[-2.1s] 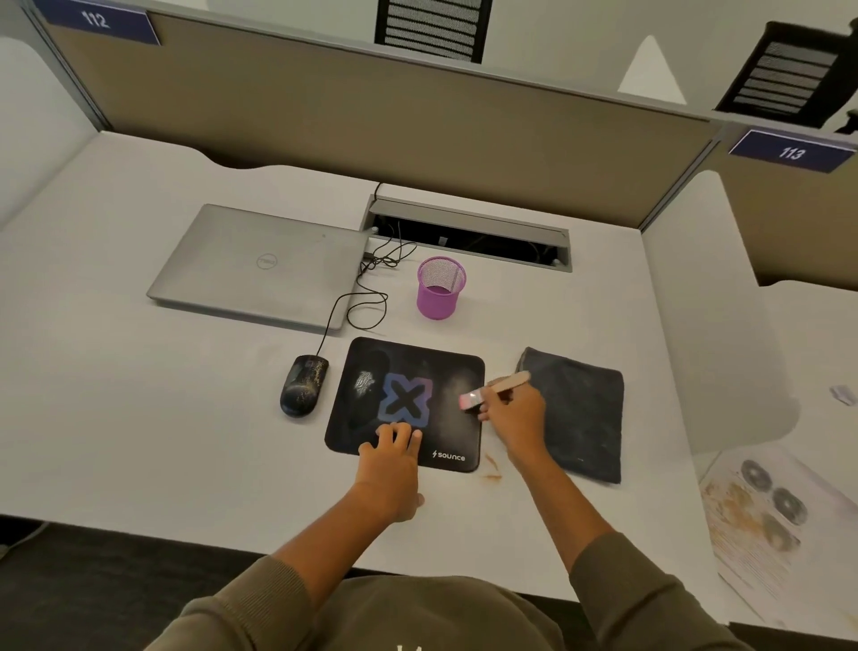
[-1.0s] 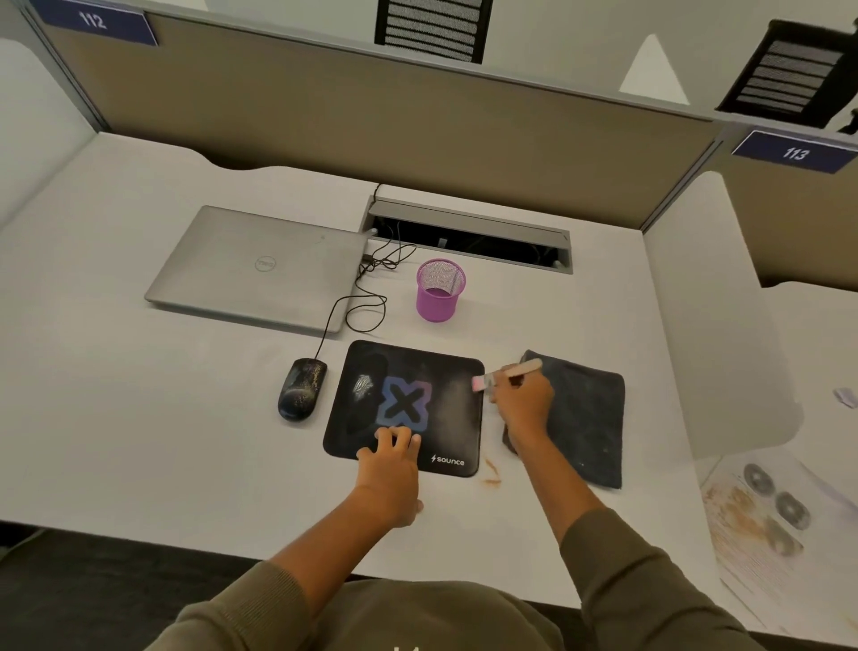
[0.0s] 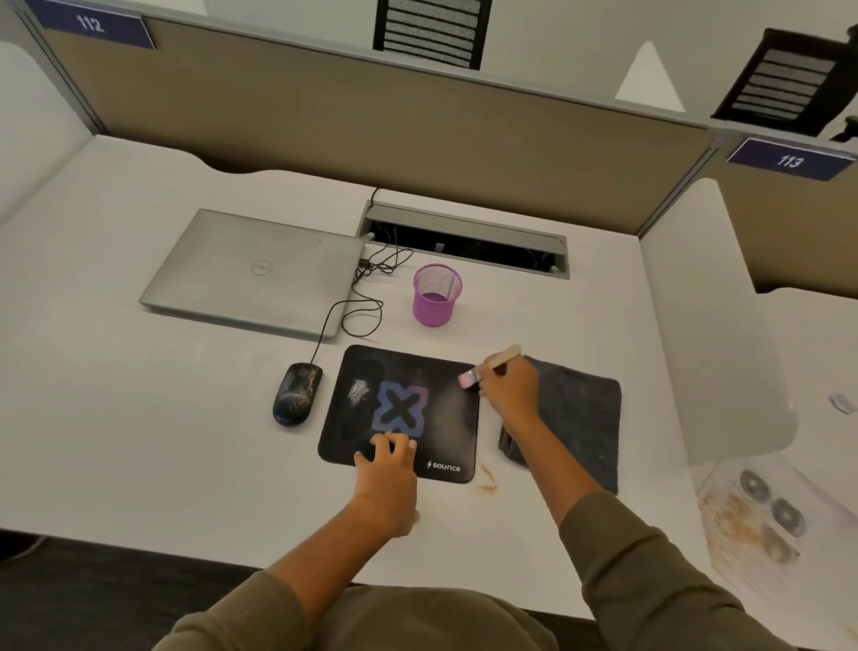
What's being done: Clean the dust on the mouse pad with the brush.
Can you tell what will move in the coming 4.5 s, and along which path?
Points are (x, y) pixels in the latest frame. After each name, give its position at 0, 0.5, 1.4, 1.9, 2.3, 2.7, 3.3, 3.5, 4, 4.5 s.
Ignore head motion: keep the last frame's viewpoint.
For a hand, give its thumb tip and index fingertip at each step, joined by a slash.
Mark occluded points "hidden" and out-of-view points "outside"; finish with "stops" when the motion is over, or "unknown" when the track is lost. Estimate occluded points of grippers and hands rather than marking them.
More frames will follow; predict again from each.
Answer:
wooden brush with pink bristles: (489, 365) (478, 376) (488, 381) (469, 389) (467, 411) (469, 415) (459, 415) (506, 401) (484, 427) (509, 395)
right hand: (485, 368)/(484, 371) (471, 380)/(470, 382) (482, 385)/(479, 385) (467, 392)/(466, 391) (466, 415)/(466, 410) (463, 420)/(464, 415) (456, 416)/(457, 414) (498, 405)/(501, 408) (482, 435)/(484, 434) (504, 399)/(507, 407)

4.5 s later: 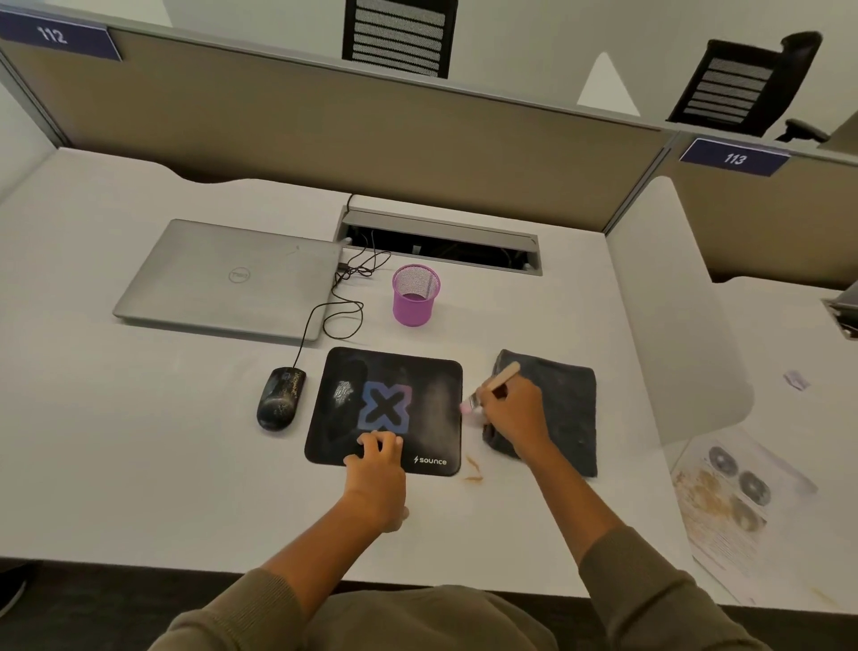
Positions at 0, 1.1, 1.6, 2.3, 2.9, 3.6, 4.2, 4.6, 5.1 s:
wooden brush with pink bristles: (489, 387) (471, 417) (471, 424) (473, 440) (487, 469) (461, 447) (473, 426) (455, 404) (352, 362)
left hand: (407, 502)/(393, 443) (406, 502)/(394, 445) (406, 502)/(394, 444) (407, 502)/(394, 448) (407, 501)/(393, 444) (406, 502)/(393, 445) (406, 501)/(394, 443) (406, 500)/(395, 437) (261, 435)/(254, 431)
right hand: (485, 390)/(488, 398) (465, 427)/(475, 439) (465, 428)/(471, 443) (468, 447)/(475, 457) (484, 477)/(479, 470) (457, 449)/(457, 445) (467, 433)/(465, 439) (450, 408)/(448, 403) (351, 361)/(350, 356)

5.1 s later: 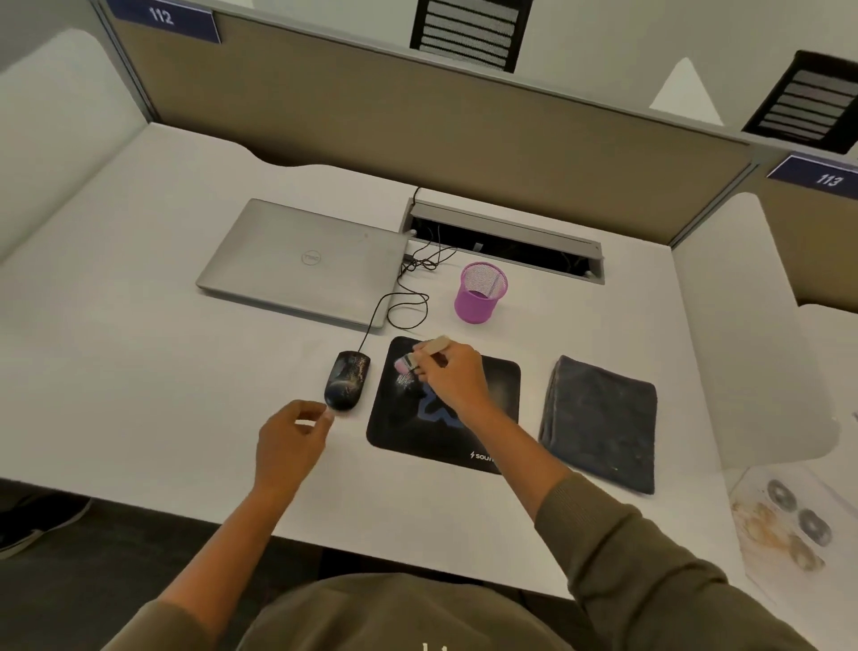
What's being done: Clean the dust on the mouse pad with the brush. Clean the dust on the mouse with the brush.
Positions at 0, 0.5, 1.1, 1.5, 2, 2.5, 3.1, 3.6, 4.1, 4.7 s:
wooden brush with pink bristles: (422, 353) (379, 341) (364, 373) (350, 435) (354, 375) (342, 433) (325, 446) (381, 353) (358, 391) (343, 438)
left hand: (332, 414)/(324, 409) (327, 406)/(315, 394) (329, 405)/(320, 395) (325, 407)/(322, 398) (320, 403)/(318, 395) (314, 400)/(316, 392) (311, 390)/(310, 384) (339, 398)/(321, 379) (338, 402)/(324, 385) (332, 403)/(323, 387)
right hand: (422, 352)/(420, 347) (377, 342)/(374, 336) (365, 376)/(359, 365) (353, 441)/(343, 419) (359, 378)/(351, 360) (346, 451)/(334, 424) (336, 457)/(317, 430) (382, 354)/(382, 344) (372, 398)/(351, 384) (354, 446)/(331, 428)

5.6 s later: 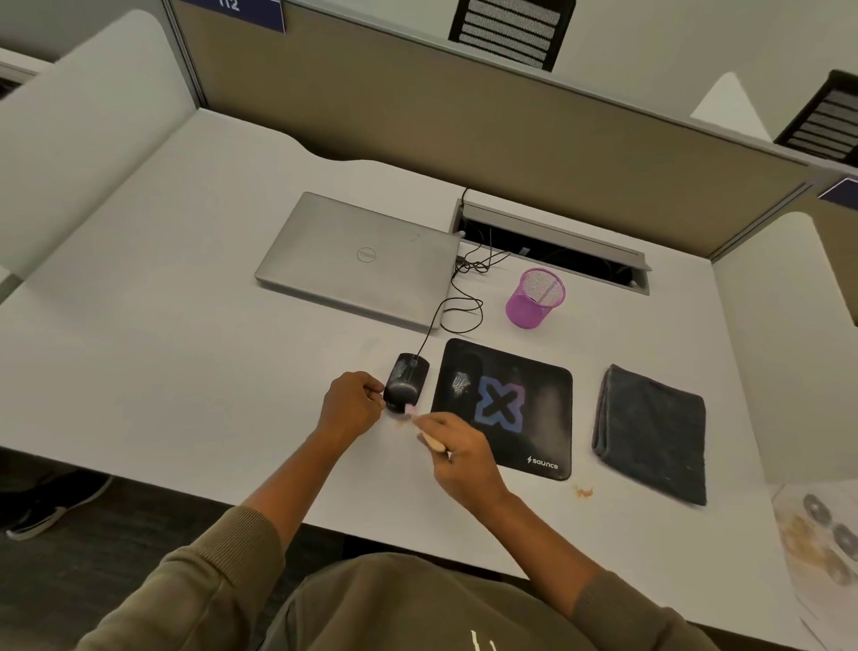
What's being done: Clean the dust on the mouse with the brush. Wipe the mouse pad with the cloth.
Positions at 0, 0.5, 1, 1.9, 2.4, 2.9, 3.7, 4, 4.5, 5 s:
wooden brush with pink bristles: (425, 431) (450, 404) (534, 357) (554, 348) (550, 349) (560, 353) stops
dark grey cloth: (650, 432) (650, 432) (650, 432) (650, 432) (650, 432) (650, 432) (648, 432) (652, 408) (555, 370) (518, 379)
left hand: (376, 399)/(378, 390) (379, 390)/(379, 383) (464, 371)/(464, 362) (555, 390)/(556, 341) (546, 390)/(543, 342) (594, 426)/(595, 382) (621, 475)/(618, 427) (620, 459)/(609, 417) (486, 454)/(463, 416) (459, 476)/(443, 417)
right hand: (423, 437)/(414, 416) (451, 407)/(444, 402) (535, 367)/(532, 372) (563, 357)/(554, 342) (563, 357)/(555, 336) (630, 366)/(628, 351) (682, 411)/(680, 421) (685, 370)/(672, 389) (548, 348)/(549, 349) (483, 377)/(478, 364)

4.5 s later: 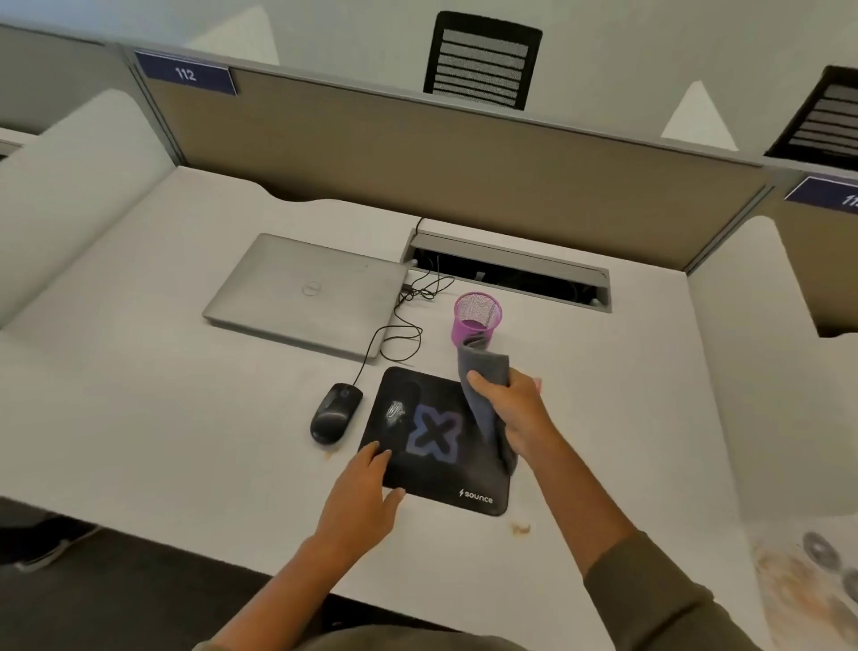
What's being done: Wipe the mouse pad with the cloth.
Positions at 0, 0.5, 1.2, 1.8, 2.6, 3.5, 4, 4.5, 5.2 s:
dark grey cloth: (487, 396) (460, 406) (441, 409) (432, 425) (446, 416) (442, 410) (470, 430) (461, 440) (453, 447)
left hand: (406, 487)/(389, 447) (381, 510)/(369, 448) (381, 521)/(368, 454) (373, 526)/(365, 456) (368, 529)/(366, 457) (366, 529)/(366, 457) (369, 525)/(365, 456) stops
right hand: (465, 373)/(476, 374) (416, 405)/(412, 392) (413, 408)/(397, 391) (400, 443)/(378, 429) (409, 404)/(396, 387) (413, 394)/(404, 376) (442, 416)/(437, 400) (436, 425)/(433, 411) (427, 441)/(424, 422)

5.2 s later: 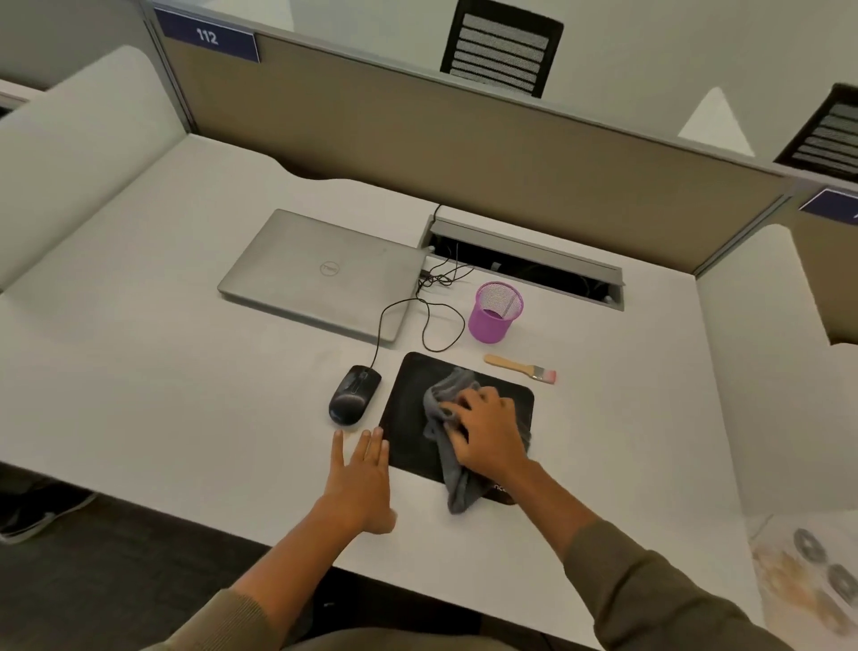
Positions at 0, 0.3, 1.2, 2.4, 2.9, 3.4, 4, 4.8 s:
dark grey cloth: (469, 434) (476, 435) (539, 420) (543, 432) (526, 446) (539, 468) (550, 447) (540, 435)
left hand: (392, 503)/(384, 436) (421, 481)/(406, 431) (447, 451)/(464, 403) (450, 462)/(459, 405) stops
right hand: (446, 427)/(442, 408) (446, 438)/(445, 406) (530, 430)/(505, 417) (534, 447)/(508, 431) (520, 455)/(494, 442) (534, 483)/(503, 467) (542, 461)/(515, 440) (533, 443)/(506, 426)

